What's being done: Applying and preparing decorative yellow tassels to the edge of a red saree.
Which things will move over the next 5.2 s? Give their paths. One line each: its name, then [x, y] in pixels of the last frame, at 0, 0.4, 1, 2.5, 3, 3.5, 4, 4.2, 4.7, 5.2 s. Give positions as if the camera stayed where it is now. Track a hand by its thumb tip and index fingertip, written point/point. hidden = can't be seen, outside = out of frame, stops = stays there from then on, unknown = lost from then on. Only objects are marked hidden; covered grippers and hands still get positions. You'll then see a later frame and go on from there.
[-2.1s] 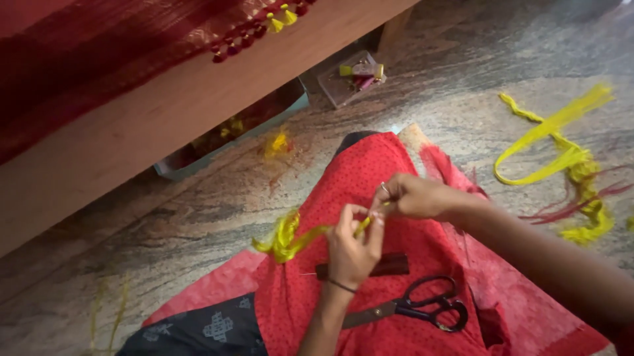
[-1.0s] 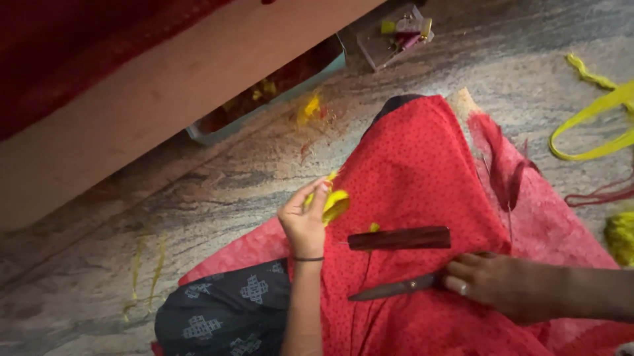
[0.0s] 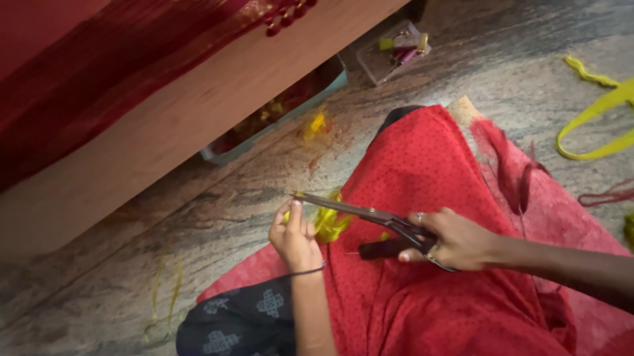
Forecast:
black-handled scissors: [374, 216] [386, 188] [422, 305] stops
bundle of yellow silk thread: [325, 220] [330, 222] [320, 224] [300, 220] [302, 226] [292, 237] [300, 243] [305, 238] [312, 228] [313, 234]
long steel needle: hidden hidden [398, 206] [328, 165] [318, 209] [337, 206] [349, 190] [335, 188] [336, 234] [336, 239]
left hand: [294, 203]/[295, 201] [291, 201]/[290, 199] [280, 210]/[279, 207] [287, 223]/[289, 223] [297, 225]/[301, 221] [302, 229]/[305, 223] [270, 249]/[266, 207] [269, 239]/[263, 208] [291, 239]/[274, 215] [281, 244]/[262, 224]
right hand: [402, 258]/[416, 238] [406, 231]/[425, 232] [409, 227]/[410, 220] [338, 165]/[335, 160] [333, 209]/[330, 210] [334, 212]/[333, 210] [341, 190]/[333, 190] [352, 206]/[336, 206] [320, 242]/[316, 244] [324, 247]/[319, 248]

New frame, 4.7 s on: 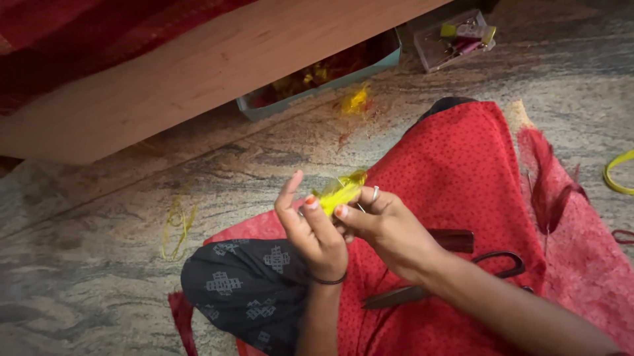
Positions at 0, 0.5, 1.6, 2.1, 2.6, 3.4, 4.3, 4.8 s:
bundle of yellow silk thread: [337, 195] [337, 200] [334, 203] [331, 201] [332, 204] [331, 207] [343, 214] [352, 193]
long steel needle: [359, 206] [358, 210] [362, 186] [350, 178] [338, 181] [335, 179] [354, 178] [365, 177]
left hand: [315, 200]/[303, 174] [305, 202]/[291, 180] [312, 185]/[306, 147] [316, 185]/[314, 152] [323, 188]/[322, 155] [316, 184]/[320, 159] [358, 211]/[352, 191] [365, 213]/[366, 197]
right hand: [341, 209]/[337, 211] [344, 215]/[339, 215] [350, 232]/[348, 221] [339, 221]/[340, 208] [337, 223]/[339, 217] [345, 218]/[345, 216] [359, 225]/[350, 232] [380, 203]/[371, 205]

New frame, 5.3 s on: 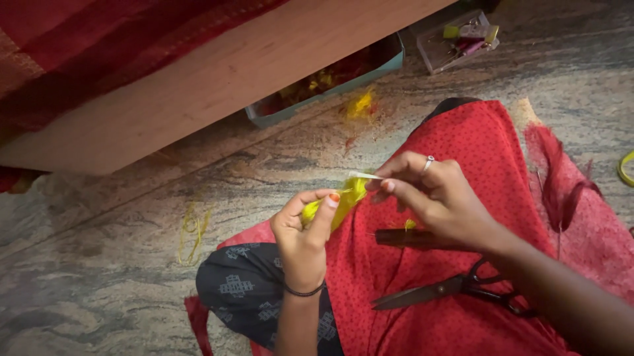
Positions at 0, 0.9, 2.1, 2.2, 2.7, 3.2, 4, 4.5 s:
bundle of yellow silk thread: [339, 203] [330, 207] [328, 207] [326, 206] [318, 208] [346, 185] [359, 193] [356, 197]
long steel needle: [369, 176] [358, 190] [360, 194] [356, 194] [346, 192] [346, 197] [377, 218] [397, 232]
left hand: [331, 198]/[335, 196] [338, 199]/[339, 195] [339, 200]/[340, 196] [337, 199]/[338, 195] [324, 197]/[327, 189] [323, 197]/[330, 196] [338, 177]/[353, 184] [381, 199]/[374, 175]
right hand: [389, 185]/[377, 173] [382, 187]/[389, 193] [381, 189]/[387, 196] [378, 189]/[384, 195] [366, 195]/[370, 198] [366, 196]/[372, 201] [373, 179]/[374, 171] [384, 180]/[380, 186]

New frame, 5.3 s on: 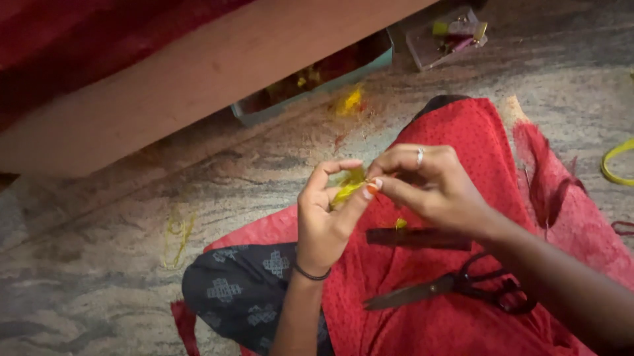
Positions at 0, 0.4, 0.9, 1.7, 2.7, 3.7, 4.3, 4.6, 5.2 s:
bundle of yellow silk thread: [350, 189] [357, 191] [363, 190] [362, 173] [355, 164] [385, 72] [378, 160] [390, 156] [450, 61]
dark brown comb: [418, 238] [418, 238] [418, 238] [418, 238] [418, 238] [418, 238] [418, 238] [418, 238] [446, 246]
long steel needle: hidden hidden hidden [369, 190] [392, 132] outside [359, 69] [353, 95] outside
left hand: [364, 185]/[358, 172] [376, 197]/[363, 182] [352, 180]/[349, 182] [358, 181]/[352, 162] [324, 214]/[334, 211] [372, 160]/[378, 155] [356, 156]/[361, 132] [351, 129]/[356, 118] outside
right hand: [379, 184]/[374, 178] [379, 180]/[372, 181] [372, 184]/[362, 183] [384, 198]/[377, 201] [403, 143]/[402, 143] outside [375, 146]/[402, 139] [394, 201]/[405, 192] [477, 240]/[464, 229]

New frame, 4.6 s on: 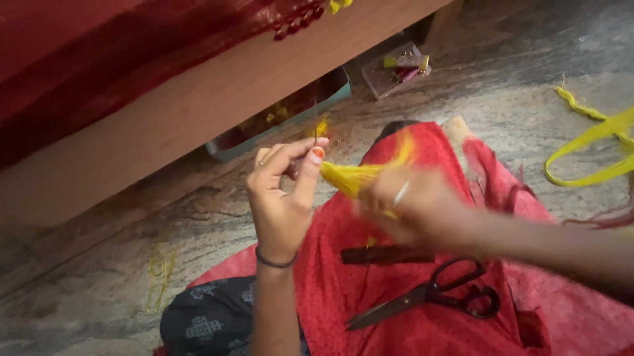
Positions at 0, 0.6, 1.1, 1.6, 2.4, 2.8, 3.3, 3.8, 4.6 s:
bundle of yellow silk thread: [357, 176] [397, 88] [419, 175] [408, 179] [393, 178] [395, 175] [392, 178] [389, 182] [387, 182]
dark brown comb: [387, 254] [422, 255] [410, 184] hidden hidden [379, 185] [383, 168] hidden hidden
long steel needle: [316, 124] outside [382, 212] [366, 213] [345, 213] [348, 207] [351, 212] [341, 215] [350, 210]
left hand: [318, 154]/[321, 144] [383, 32]/[393, 24] [379, 217]/[384, 218] [361, 213]/[367, 216] [343, 219]/[348, 214] [350, 215]/[348, 200] [348, 217]/[349, 208] [341, 219]/[342, 211] [348, 216]/[349, 209]
right hand: [366, 217]/[375, 208] [451, 245]/[438, 236] [447, 191]/[444, 184] [429, 194]/[424, 188] [449, 147]/[449, 144] [421, 184]/[411, 176] [416, 184]/[398, 168] [426, 144]/[415, 129] [423, 142]/[414, 127]

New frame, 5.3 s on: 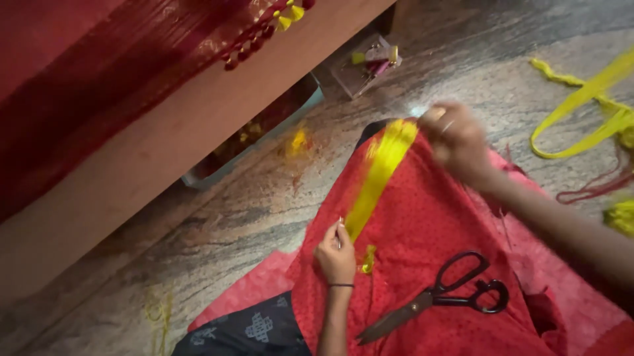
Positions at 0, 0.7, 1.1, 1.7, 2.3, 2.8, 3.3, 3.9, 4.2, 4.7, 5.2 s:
dark brown comb: hidden [382, 143] [393, 102] [384, 158] [374, 216] [407, 164] [416, 134] [390, 154] [396, 160] [401, 156] [373, 226]
right hand: [422, 150]/[402, 136] [424, 141]/[406, 127] [417, 135]/[407, 121] [430, 137]/[413, 127] [413, 226]/[393, 213] [446, 185]/[426, 174] [445, 156]/[429, 143] [434, 162]/[420, 151] [445, 166]/[428, 154] [440, 183]/[420, 167] [413, 228]/[392, 218]

